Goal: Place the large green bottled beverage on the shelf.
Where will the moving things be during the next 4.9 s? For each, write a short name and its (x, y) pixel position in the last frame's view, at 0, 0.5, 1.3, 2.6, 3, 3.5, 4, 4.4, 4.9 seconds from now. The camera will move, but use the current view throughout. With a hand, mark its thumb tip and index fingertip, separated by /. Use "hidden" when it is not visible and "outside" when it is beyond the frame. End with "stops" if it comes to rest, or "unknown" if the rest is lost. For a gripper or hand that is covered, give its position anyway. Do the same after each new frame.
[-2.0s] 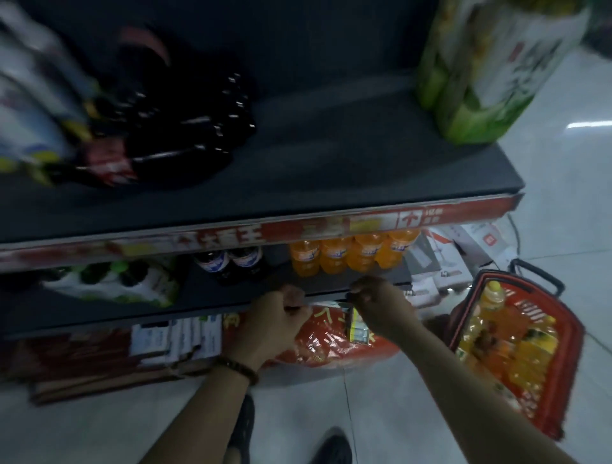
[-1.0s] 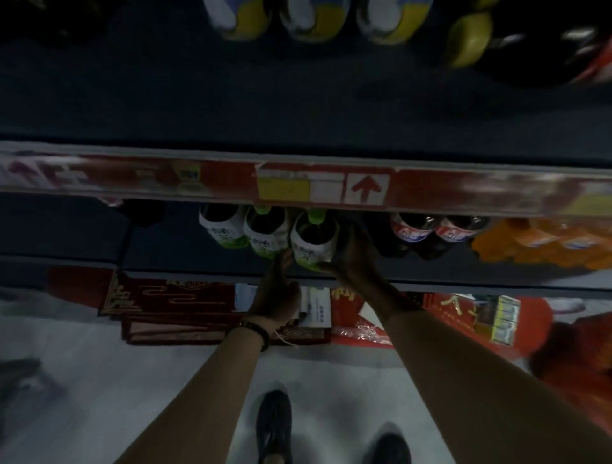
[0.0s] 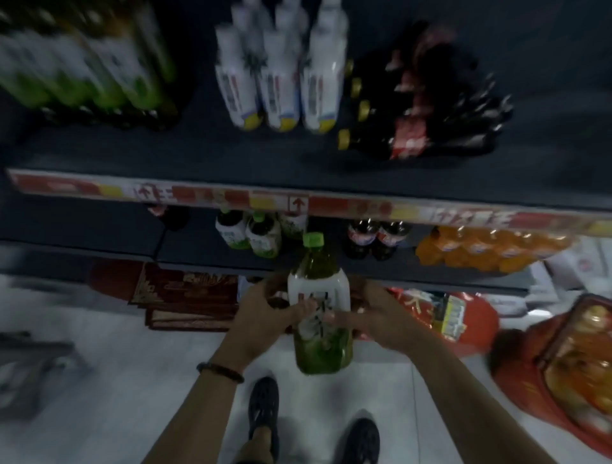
large green tea bottle: (320, 308) (606, 181) outside outside outside outside outside outside outside
left hand: (310, 304)/(308, 286) outside/(572, 109) outside (590, 95)/outside (579, 86)/(594, 56) outside outside outside outside
right hand: (327, 317)/(322, 293) outside outside outside outside outside outside outside outside

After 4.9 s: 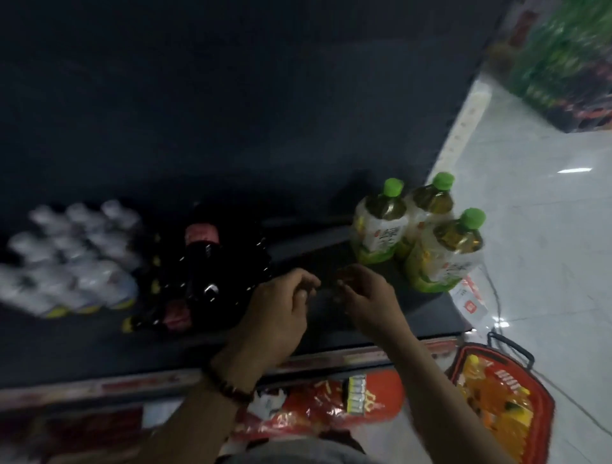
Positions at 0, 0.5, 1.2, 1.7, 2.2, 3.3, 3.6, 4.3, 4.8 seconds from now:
large green tea bottle: hidden (41, 434) (130, 370) (117, 397) outside (300, 306) (357, 278) (402, 263) (404, 263)
left hand: (300, 292)/(319, 282) outside (136, 413)/(127, 383) (117, 415)/(115, 392) outside (323, 341)/(305, 280) (374, 306)/(361, 255) (404, 285)/(380, 225) (400, 292)/(380, 231)
right hand: (338, 286)/(335, 281) outside (125, 391)/(158, 354) (122, 415)/(137, 388) outside (294, 344)/(335, 308) (399, 307)/(435, 292) (433, 275)/(466, 248) (439, 277)/(477, 261)

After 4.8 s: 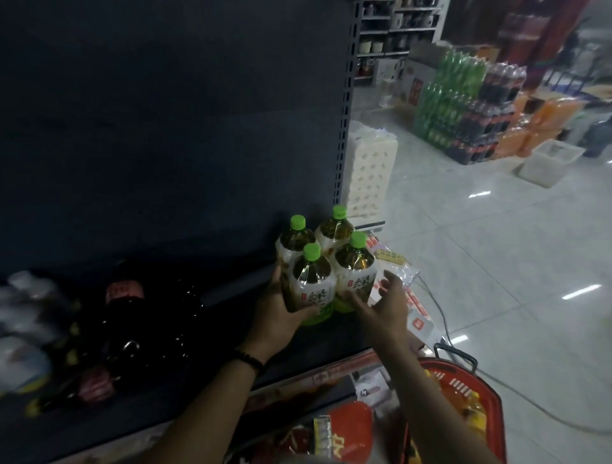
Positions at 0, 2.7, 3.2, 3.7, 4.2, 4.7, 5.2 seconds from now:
large green tea bottle: hidden outside outside outside (191, 277) (255, 279) (261, 268)
left hand: (316, 312)/(293, 261) outside outside outside (183, 301)/(167, 272) (261, 298)/(243, 264) (266, 288)/(250, 250)
right hand: (348, 293)/(377, 274) outside outside outside (146, 351)/(197, 302) (232, 320)/(256, 287) (239, 317)/(262, 282)

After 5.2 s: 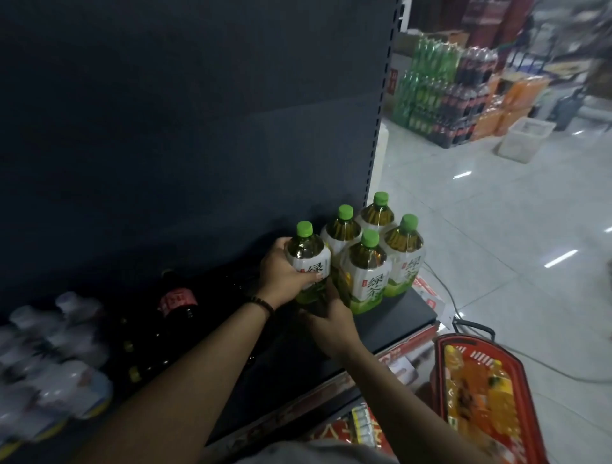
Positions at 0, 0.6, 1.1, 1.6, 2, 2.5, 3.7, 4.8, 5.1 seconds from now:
large green tea bottle: outside outside outside outside outside outside hidden (286, 329) (310, 310)
left hand: (322, 280)/(298, 245) (267, 316)/(264, 298) outside outside outside outside outside (335, 326)/(310, 281) (335, 317)/(287, 266)
right hand: (301, 312)/(316, 275) (280, 332)/(276, 317) outside outside outside/(174, 448) outside/(157, 435) outside (307, 337)/(332, 309) (339, 326)/(363, 298)

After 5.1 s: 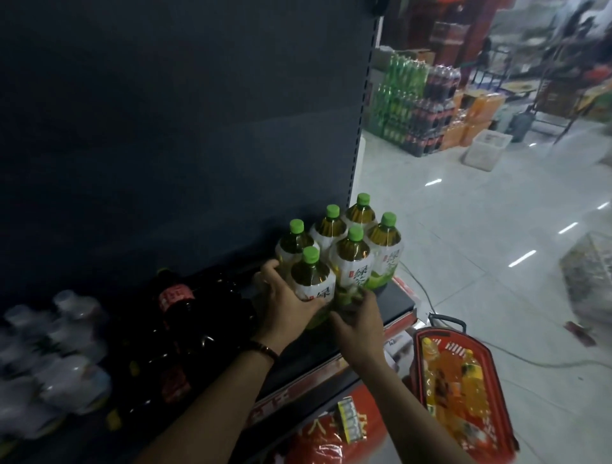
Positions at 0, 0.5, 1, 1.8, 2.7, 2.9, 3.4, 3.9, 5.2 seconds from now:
large green tea bottle: (312, 286) (323, 280) (329, 280) hidden hidden hidden hidden hidden (306, 275)
large green tea bottle: outside outside outside outside outside outside outside outside (227, 260)
left hand: (326, 304)/(281, 260) (328, 299)/(293, 253) (330, 301)/(294, 252) outside outside outside outside outside (260, 264)/(248, 232)
right hand: (329, 313)/(350, 287) (334, 305)/(368, 267) (332, 313)/(353, 284) outside outside/(140, 446) outside/(116, 441) outside outside (248, 295)/(272, 254)

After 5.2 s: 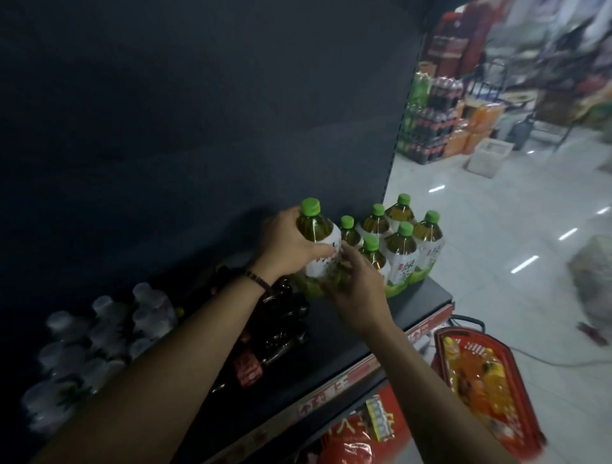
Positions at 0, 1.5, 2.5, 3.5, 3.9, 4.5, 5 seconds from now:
large green tea bottle: (317, 247) (312, 264) stops
left hand: (337, 253)/(320, 226) (305, 265)/(288, 243) outside outside outside outside outside
right hand: (320, 283)/(338, 246) (319, 317)/(317, 303) outside outside/(121, 447) outside outside outside

